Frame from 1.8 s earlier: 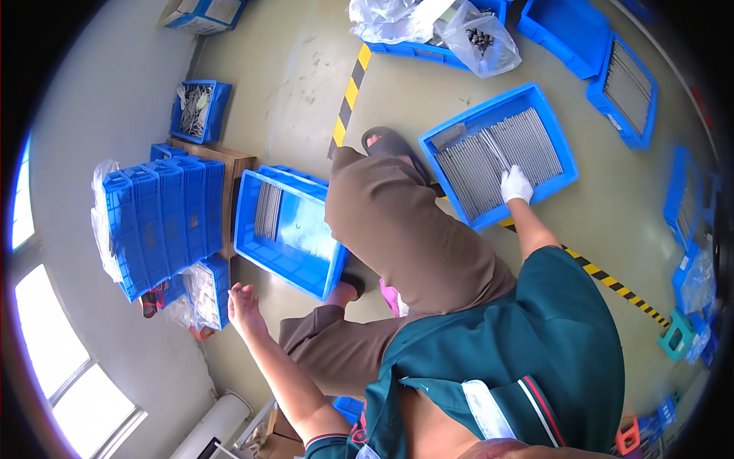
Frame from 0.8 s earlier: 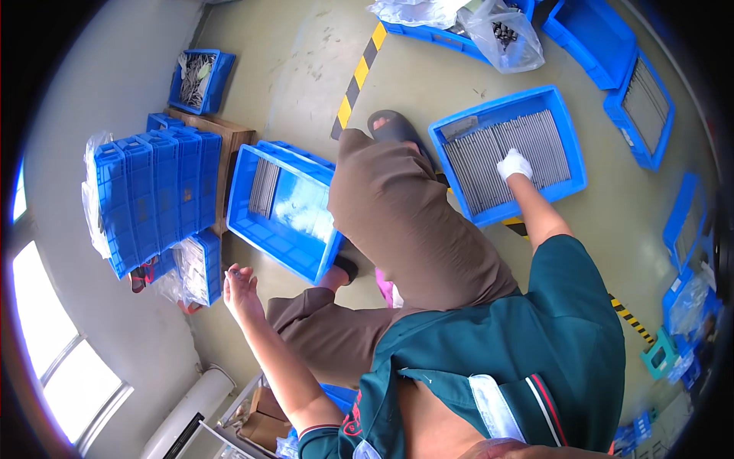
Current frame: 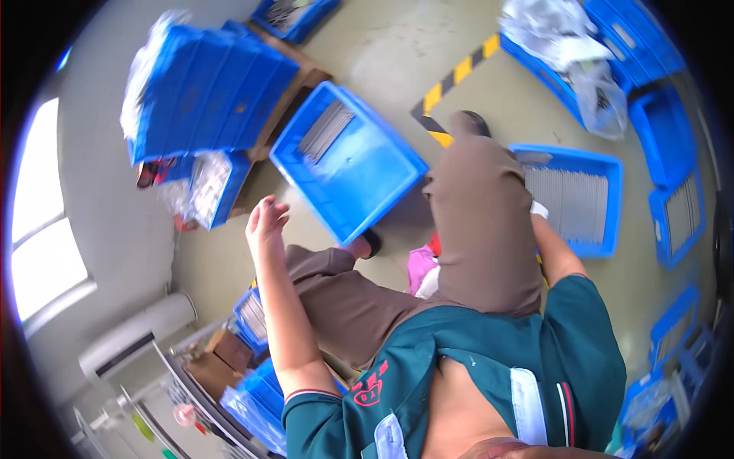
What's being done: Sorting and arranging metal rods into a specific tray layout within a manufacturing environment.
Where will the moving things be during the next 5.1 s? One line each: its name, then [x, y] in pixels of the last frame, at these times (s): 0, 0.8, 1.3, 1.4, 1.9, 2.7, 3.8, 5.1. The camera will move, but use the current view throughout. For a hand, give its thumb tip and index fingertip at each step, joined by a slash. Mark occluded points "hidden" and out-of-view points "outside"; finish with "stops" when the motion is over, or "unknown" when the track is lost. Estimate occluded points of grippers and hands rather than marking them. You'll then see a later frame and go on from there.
small metal ring gauge: [273, 203] [232, 217] [225, 226] [225, 226] [228, 223] hidden [251, 179] [249, 204]
bunch of metal rods: hidden [340, 133] [344, 135] [346, 136] [362, 147] [372, 145] [313, 123] [292, 174]
left hand: [270, 197]/[278, 191] [226, 221]/[236, 210] [221, 229]/[230, 216] [221, 228]/[230, 215] [224, 228]/[233, 215] [213, 218]/[227, 206] [243, 184]/[257, 175] [246, 206]/[253, 193]
right hand: [531, 208]/[532, 207] [351, 120]/[350, 118] [358, 120]/[352, 117] [358, 121]/[354, 119] [369, 132]/[373, 131] [378, 133]/[383, 128] [341, 135]/[357, 126] [318, 178]/[337, 166]

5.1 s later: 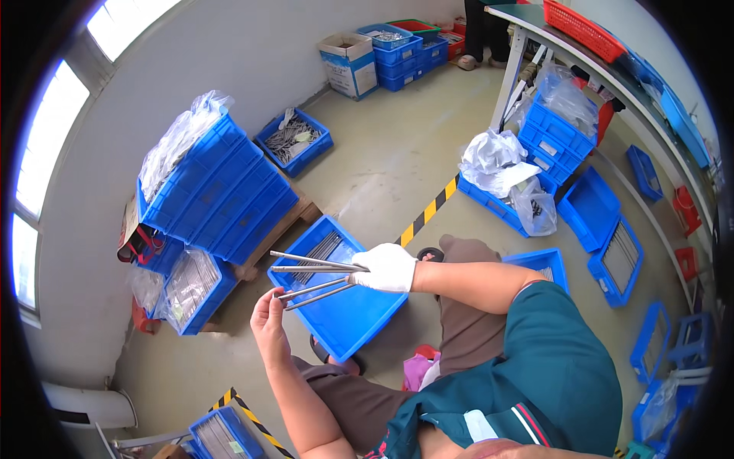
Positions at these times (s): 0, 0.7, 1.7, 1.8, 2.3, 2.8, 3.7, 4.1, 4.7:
small metal ring gauge: [276, 297] [278, 300] [270, 315] [268, 319] [276, 302] [312, 290] [313, 290] [315, 293] hidden
bunch of metal rods: [326, 275] [323, 276] [321, 311] [319, 314] [349, 299] [365, 288] [370, 308] [369, 315] [343, 275]
left hand: [276, 297]/[280, 289] [276, 303]/[276, 293] [276, 320]/[273, 306] [280, 318]/[279, 307] [279, 305]/[281, 294] [319, 293]/[318, 279] [314, 291]/[319, 282] [316, 299]/[317, 285] [292, 294]/[291, 286]
right hand: [352, 279]/[364, 273] [350, 279]/[361, 273] [340, 309]/[363, 311] [345, 311]/[363, 308] [369, 290]/[392, 296] [389, 286]/[406, 280] [395, 304]/[412, 297] [392, 307]/[412, 309] [373, 284]/[379, 303]

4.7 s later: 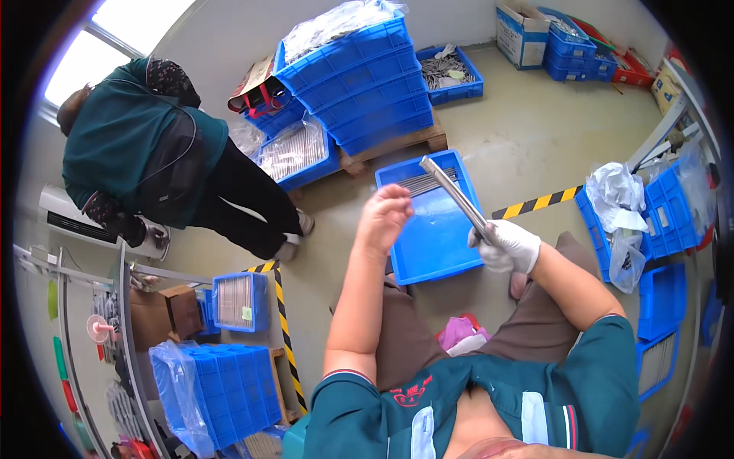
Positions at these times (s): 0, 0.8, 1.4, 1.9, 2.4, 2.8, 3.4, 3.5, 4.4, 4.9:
small metal ring gauge: hidden hidden hidden [411, 190] [420, 200] [428, 200] [399, 197] [398, 190] [408, 200] [413, 199]
bunch of metal rods: [462, 203] [459, 241] [458, 201] [464, 197] [466, 198] [471, 196] [459, 199] stops
left hand: [403, 196]/[405, 189] [467, 230]/[456, 227] [426, 219]/[428, 206] [404, 188]/[416, 189] [420, 202]/[423, 194] [430, 203]/[432, 194] [404, 201]/[407, 193] [398, 194]/[404, 190] [407, 205]/[413, 200] [411, 202]/[415, 199]
right hand: [484, 226]/[477, 247] [467, 247]/[464, 266] [476, 216]/[481, 234] [483, 217]/[491, 220] [489, 216]/[494, 215] [493, 213]/[498, 214] [486, 218]/[492, 220] [486, 218]/[493, 220] [482, 216]/[490, 215] [483, 215]/[490, 215]

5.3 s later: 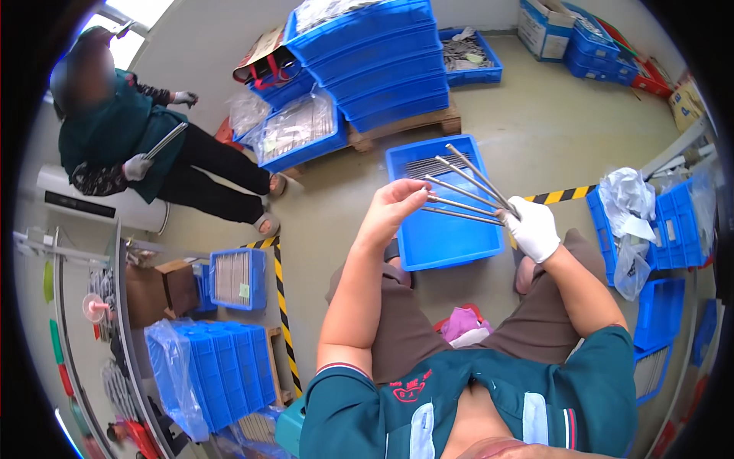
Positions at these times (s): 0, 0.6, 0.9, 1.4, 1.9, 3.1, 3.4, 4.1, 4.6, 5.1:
small metal ring gauge: [425, 187] [431, 187] [435, 187] [429, 186] [422, 184] [423, 207] [415, 224] [419, 200] [418, 206] [388, 181]
bunch of metal rods: [471, 192] [477, 192] [477, 191] [472, 187] [468, 200] [467, 238] [455, 252] [456, 247] [453, 244] [497, 190]
left hand: [424, 193]/[429, 185] [432, 191]/[434, 181] [436, 191]/[437, 185] [423, 186]/[425, 183] [423, 184]/[428, 188] [420, 205]/[428, 210] [417, 227]/[422, 220] [420, 200]/[428, 200] [420, 211]/[425, 204] [381, 181]/[390, 177]
right hand: [497, 212]/[506, 213] [499, 208]/[511, 213] [500, 207]/[511, 212] [504, 206]/[509, 208] [497, 213]/[507, 217] [489, 247]/[495, 251] [476, 261]/[488, 262] [480, 257]/[492, 264] [479, 256]/[492, 258] [517, 233]/[524, 234]

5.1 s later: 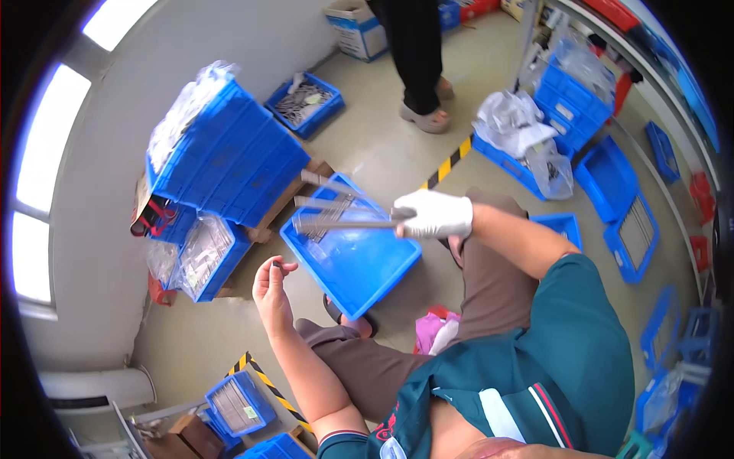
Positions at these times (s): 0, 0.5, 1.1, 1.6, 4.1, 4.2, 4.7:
small metal ring gauge: [276, 264] [300, 257] [308, 271] [309, 269] [246, 303] [247, 303] [255, 293]
bunch of metal rods: [356, 213] [555, 232] [504, 266] hidden hidden hidden hidden
left hand: [271, 268]/[277, 259] [297, 255]/[305, 251] [303, 266]/[309, 267] [306, 266]/[310, 267] [234, 309]/[250, 294] [235, 308]/[251, 294] [244, 294]/[257, 281]
right hand: [393, 236]/[408, 229] [555, 250]/[561, 253] [507, 276]/[511, 283] [511, 277]/[512, 276] [353, 212]/[353, 211] [358, 216]/[360, 215] [355, 208]/[360, 207]

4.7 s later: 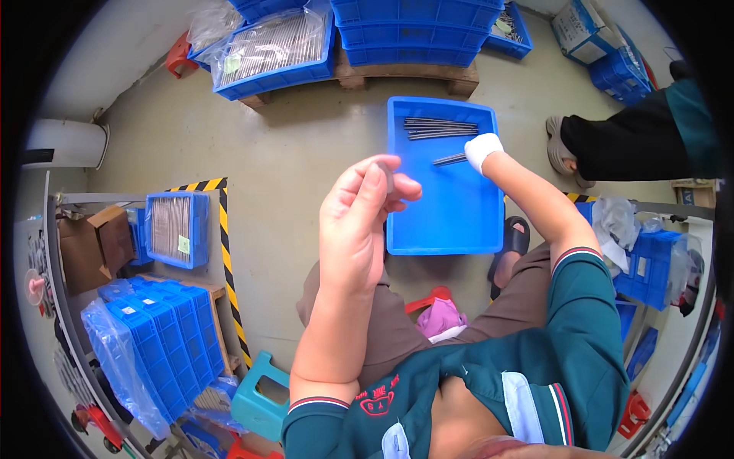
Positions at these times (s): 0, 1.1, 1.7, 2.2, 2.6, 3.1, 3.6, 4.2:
small metal ring gauge: [383, 178] [408, 145] [445, 146] [468, 172] [468, 181] [453, 183] [461, 186] [457, 180]
bunch of metal rods: [459, 157] [461, 209] [535, 185] [528, 198] [530, 200] [517, 202] [511, 203] [510, 203]
left hand: [373, 168]/[395, 160] [397, 132]/[413, 138] [441, 140]/[450, 145] [467, 168]/[472, 174] [468, 181]/[472, 174] [457, 194]/[460, 177] [462, 186]/[463, 183] [459, 187]/[462, 176]
right hand: [475, 153]/[477, 156] [474, 221]/[487, 215] [547, 219]/[550, 216] [542, 230]/[545, 225] [544, 233]/[547, 231] [534, 233]/[540, 228] [530, 237]/[536, 231] [530, 239]/[530, 232]

